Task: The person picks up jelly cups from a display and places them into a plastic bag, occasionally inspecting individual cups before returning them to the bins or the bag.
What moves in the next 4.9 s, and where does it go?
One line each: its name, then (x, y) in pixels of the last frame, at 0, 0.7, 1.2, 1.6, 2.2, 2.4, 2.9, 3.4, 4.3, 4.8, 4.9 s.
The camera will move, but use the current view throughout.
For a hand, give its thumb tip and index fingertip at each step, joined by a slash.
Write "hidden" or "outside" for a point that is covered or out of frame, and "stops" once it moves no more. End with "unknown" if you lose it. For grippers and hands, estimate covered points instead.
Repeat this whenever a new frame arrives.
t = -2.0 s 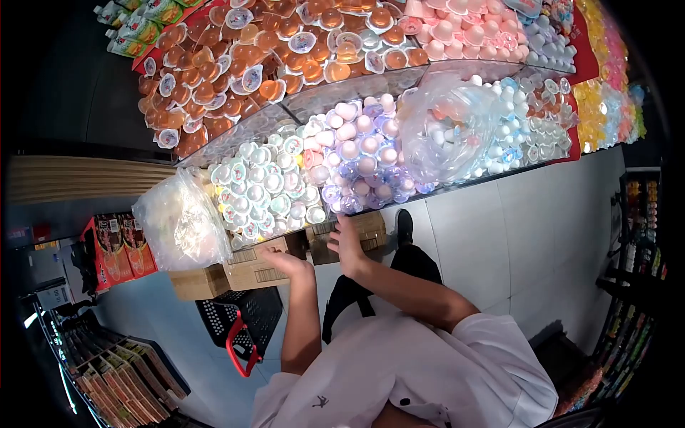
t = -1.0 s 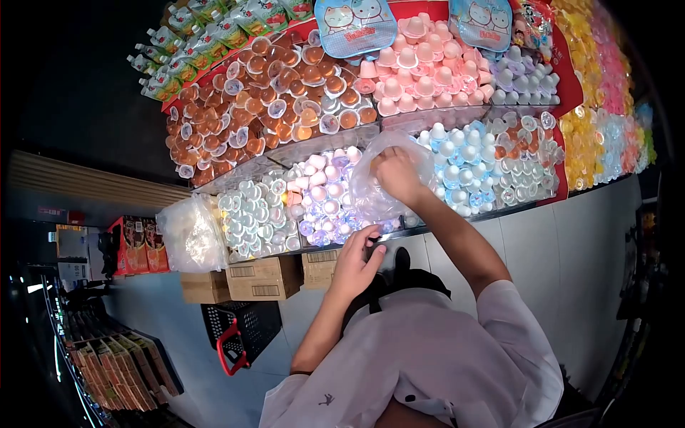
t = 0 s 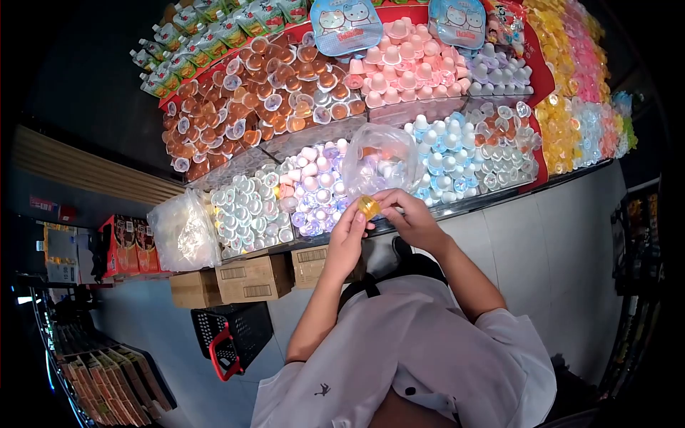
yellow jelly cup: (368, 207) (394, 187) (394, 187) (382, 179) (360, 181) (358, 182) (351, 178) (354, 174) (411, 164) (426, 163) (428, 161)
peach-pink jelly cup: hidden hidden hidden hidden hidden hidden hidden (374, 151) (434, 160) (440, 160) (441, 157)
left hand: (360, 211)/(365, 200) (399, 188)/(390, 185) (399, 189)/(387, 184) (389, 183)/(380, 173) (367, 187)/(361, 173) (364, 189)/(358, 173) (356, 184)/(352, 171) (362, 179)/(356, 164) (418, 171)/(408, 154) (422, 176)/(413, 160) (404, 166)/(397, 153)
right hand: (384, 210)/(381, 205) (420, 185)/(411, 181) (421, 191)/(412, 186) (407, 184)/(400, 182) (374, 164)/(369, 161) (371, 144)/(365, 138) (378, 146)/(370, 135) (380, 153)/(371, 143) (438, 160)/(424, 152) stops

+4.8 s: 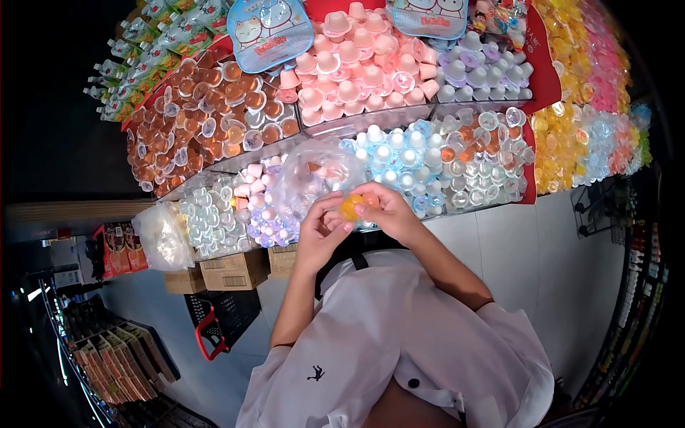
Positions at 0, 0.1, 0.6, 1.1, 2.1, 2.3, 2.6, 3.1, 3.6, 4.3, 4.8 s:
yellow jelly cup: (352, 207) (355, 203) (345, 208) (333, 203) (322, 196) (323, 194) (319, 199) (312, 206) (306, 210) (316, 215) (312, 217)
peach-pink jelly cup: (369, 202) (373, 197) (363, 203) (351, 199) (338, 191) (334, 195) (328, 199) (315, 207) (301, 217) (307, 218) (305, 222)
orange jelly cup: hidden hidden hidden hidden hidden (304, 200) (300, 202) (295, 210) (288, 212) (297, 212) (295, 215)
left hand: (345, 221)/(338, 201) (331, 204)/(325, 188) (324, 178)/(324, 172) (326, 181)/(324, 181) (302, 197)/(303, 191) (305, 210)/(300, 199) (303, 212)/(293, 197) (302, 221)/(287, 203) (183, 365)/(144, 359) (183, 334)/(152, 339) (174, 369)/(145, 373)
right hand: (357, 209)/(350, 196) (360, 203)/(354, 192) (349, 207)/(345, 196) (337, 203)/(336, 195) (326, 191)/(327, 185) (327, 179)/(318, 184) (318, 182)/(307, 186) (304, 204)/(297, 193) (297, 218)/(286, 201) (304, 218)/(293, 200) (302, 220)/(294, 204)

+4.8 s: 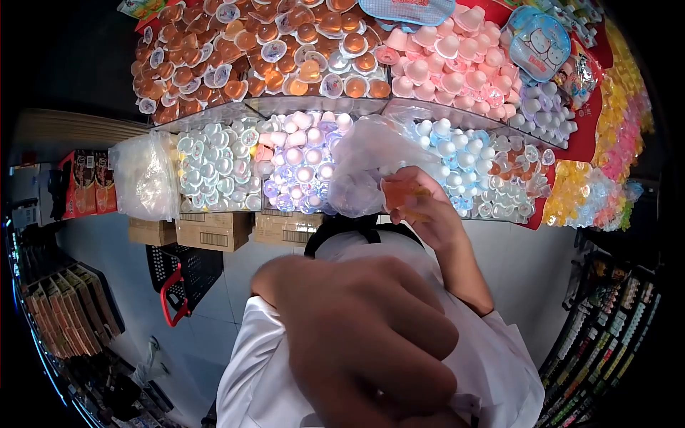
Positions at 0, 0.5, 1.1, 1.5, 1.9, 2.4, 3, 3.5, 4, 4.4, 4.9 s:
yellow jelly cup: (417, 200) (421, 205) (406, 203) (390, 201) (387, 192) (386, 186) (391, 197) (395, 206) (399, 221) (427, 229) (490, 277)
peach-pink jelly cup: (407, 203) (410, 204) (392, 192) (377, 190) (373, 182) (374, 174) (392, 182) (407, 190) (421, 215) (450, 235) (505, 289)
orange jelly cup: (395, 193) (400, 194) (331, 163) (240, 80) (238, 68) (243, 72) hidden hidden hidden hidden hidden
left hand: outside (390, 218)/(394, 175) (336, 182)/(324, 154) (250, 88)/(230, 80) (247, 67)/(227, 65) (256, 71)/(232, 68) (405, 222)/(405, 168) (393, 225)/(406, 188) (399, 234)/(408, 205) (425, 244)/(435, 220) (488, 288)/(494, 268)
right hand: (407, 201)/(392, 179) (408, 204)/(397, 178) (396, 200)/(385, 180) (380, 197)/(373, 179) (373, 185)/(369, 169) (376, 178)/(370, 167) (384, 187)/(383, 158) (411, 209)/(404, 163) (413, 225)/(417, 193) (440, 242)/(448, 218) (492, 298)/(503, 282)

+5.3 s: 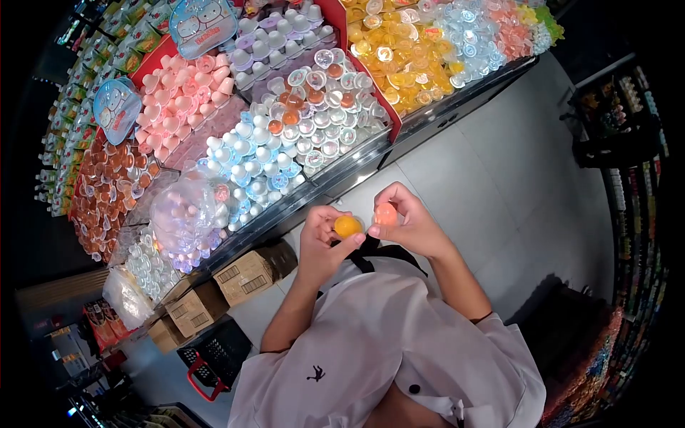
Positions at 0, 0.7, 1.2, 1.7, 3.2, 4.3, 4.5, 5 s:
yellow jelly cup: (347, 227) (435, 139) (455, 68) (441, 42) hidden hidden hidden hidden
peach-pink jelly cup: (385, 214) (469, 149) (477, 70) (463, 47) (462, 40) (528, 48) (526, 41) (531, 33)
left hand: (359, 236)/(340, 214) (438, 148)/(431, 128) (455, 72)/(445, 62) (443, 60)/(433, 49) (454, 58)/(447, 52) (524, 52)/(523, 53) (525, 45)/(515, 37) (528, 39)/(519, 26)
right hand: (369, 233)/(380, 209) (450, 157)/(454, 145) (465, 74)/(468, 70) (452, 50)/(456, 48) (459, 48)/(452, 35) (534, 52)/(529, 46) (533, 45)/(528, 39) (533, 36)/(532, 33)

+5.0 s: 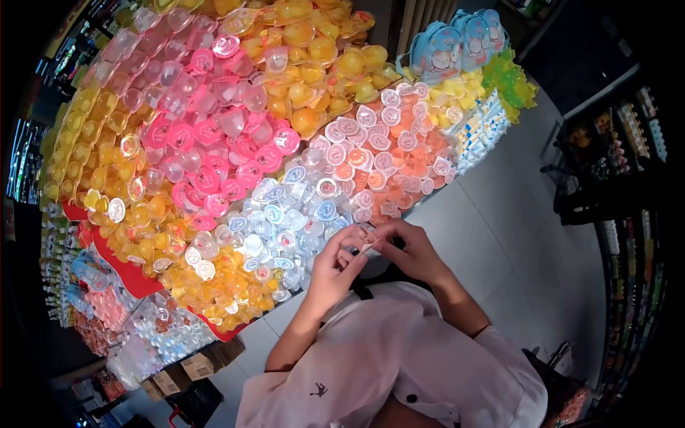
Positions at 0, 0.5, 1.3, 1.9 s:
peach-pink jelly cup: (369, 244) (419, 179) (398, 92) (397, 93)
left hand: (362, 256)/(352, 225) (407, 180)/(402, 173) (424, 162)/(405, 148) (420, 172)/(405, 156)
right hand: (375, 248)/(377, 238) (432, 177)/(435, 173) (408, 105)/(408, 100) (412, 104)/(410, 98)

